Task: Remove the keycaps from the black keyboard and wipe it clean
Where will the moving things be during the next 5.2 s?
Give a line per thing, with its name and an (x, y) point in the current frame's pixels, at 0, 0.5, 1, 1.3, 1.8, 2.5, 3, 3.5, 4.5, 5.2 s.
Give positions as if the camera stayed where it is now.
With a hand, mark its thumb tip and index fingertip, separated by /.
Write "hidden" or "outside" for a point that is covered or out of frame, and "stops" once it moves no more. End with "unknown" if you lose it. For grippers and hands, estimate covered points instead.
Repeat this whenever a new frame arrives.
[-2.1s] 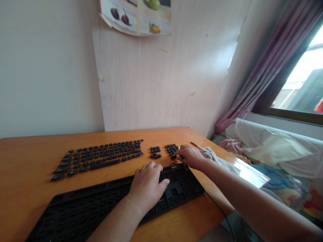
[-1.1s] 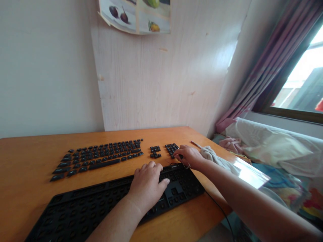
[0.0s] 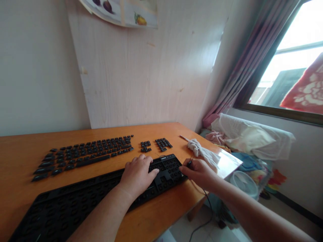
black keyboard: (116, 196) (116, 196) (116, 196) (116, 196) (116, 196) (116, 196) (116, 196) (116, 196) (97, 204) (91, 208)
wire keycap puller: (189, 165) (189, 166) (193, 165) (191, 158) (171, 151) (170, 164) (174, 145) (173, 146) (168, 175) (154, 185)
black keycap: (182, 174) (182, 174) (184, 174) (181, 165) (159, 157) (158, 159) (170, 147) stops
left hand: (157, 170)/(153, 165) (157, 170)/(153, 165) (157, 170)/(153, 165) (157, 169)/(154, 164) (162, 159)/(162, 157) (159, 159)/(157, 154) (168, 190)/(156, 157) (164, 202)/(157, 162) (151, 208)/(147, 163) outside
right hand: (181, 168)/(184, 174) (181, 170)/(187, 177) (186, 165)/(188, 171) (184, 157)/(186, 163) (164, 150)/(164, 155) (162, 161)/(159, 157) (172, 148)/(170, 147) (171, 149)/(168, 149) (163, 172)/(158, 169) (149, 187)/(147, 178)

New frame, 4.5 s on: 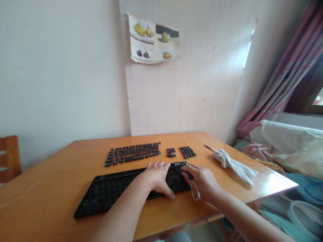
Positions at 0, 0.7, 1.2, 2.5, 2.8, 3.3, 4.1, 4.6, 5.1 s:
wire keycap puller: (191, 177) (178, 184) (177, 184) (178, 180) (175, 180) (174, 181) (172, 179) (181, 173) (202, 148)
left hand: (176, 201)/(172, 165) (95, 209)/(82, 192) (92, 209)/(78, 198) (105, 208)/(100, 196) (162, 205)/(158, 194) (173, 207)/(167, 200) (169, 195)/(170, 191) (178, 184)/(177, 178) (167, 180)/(168, 177)
right hand: (186, 174)/(182, 171) (173, 184)/(172, 177) (171, 185)/(171, 179) (178, 181)/(173, 167) (177, 182)/(174, 165) (175, 185)/(172, 165) (175, 187)/(172, 186) (185, 175)/(185, 176) (203, 153)/(203, 154)

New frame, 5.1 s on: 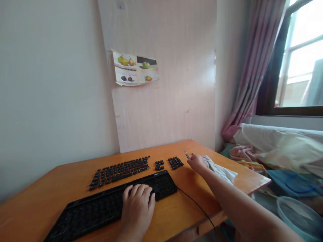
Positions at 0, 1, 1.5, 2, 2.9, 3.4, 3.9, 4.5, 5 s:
small crumpled white wipe: (207, 161) (207, 161) (207, 161) (207, 161) (207, 161) (205, 162) (201, 157) (200, 176) (196, 177)
left hand: (153, 195)/(154, 192) (152, 194)/(152, 197) (151, 193)/(151, 195) (151, 194)/(150, 196) (151, 194)/(150, 195) (151, 193)/(149, 195) (151, 193)/(150, 195) (150, 193)/(149, 195) (147, 193)/(147, 194)
right hand: (190, 161)/(191, 163) (190, 156)/(191, 157) (214, 155)/(213, 154) (216, 164)/(219, 162) (220, 163)/(224, 162) (204, 161)/(206, 154) (202, 156)/(202, 159) (198, 169)/(199, 170) (196, 177)/(197, 179)

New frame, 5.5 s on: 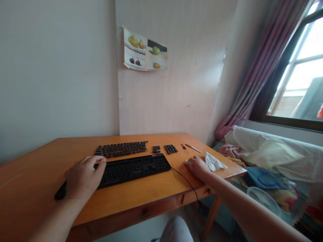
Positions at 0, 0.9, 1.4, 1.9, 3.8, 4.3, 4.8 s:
small crumpled white wipe: (188, 162) (158, 153) (158, 153) (143, 155) (83, 167) (75, 174) (80, 173)
right hand: (187, 163)/(189, 165) (158, 154)/(159, 156) (158, 155)/(159, 156) (142, 156)/(144, 158) (81, 168)/(84, 169) (77, 175)/(72, 177) (86, 175)/(81, 178)

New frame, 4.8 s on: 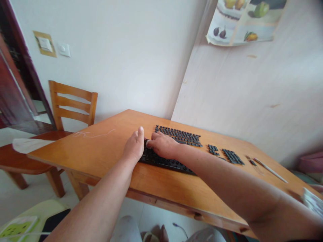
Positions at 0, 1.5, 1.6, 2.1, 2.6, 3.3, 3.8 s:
small crumpled white wipe: (149, 143) (193, 154) (198, 154) (212, 156) (224, 177) (209, 182) (165, 158)
right hand: (154, 147)/(149, 148) (199, 157)/(193, 158) (204, 159)/(197, 159) (213, 152)/(208, 151) (232, 173)/(223, 169) (235, 196)/(210, 173) (235, 186)/(221, 177)

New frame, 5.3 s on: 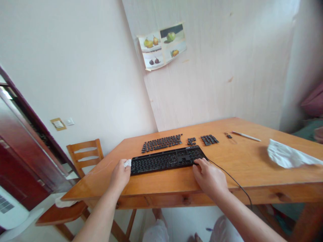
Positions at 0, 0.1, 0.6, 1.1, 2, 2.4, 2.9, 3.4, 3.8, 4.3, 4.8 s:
small crumpled white wipe: (128, 163) (130, 167) (128, 166) (130, 166) (137, 162) (137, 162) (145, 160) (156, 158) (161, 158) (168, 156) (171, 155)
left hand: (127, 166)/(128, 162) (130, 169)/(131, 165) (128, 168)/(131, 167) (129, 170)/(130, 171) (135, 168)/(137, 166) (136, 167)/(138, 166) (144, 166)/(146, 163) (156, 163)/(157, 161) (160, 162)/(162, 160) (167, 160)/(169, 158) (171, 160)/(172, 157)

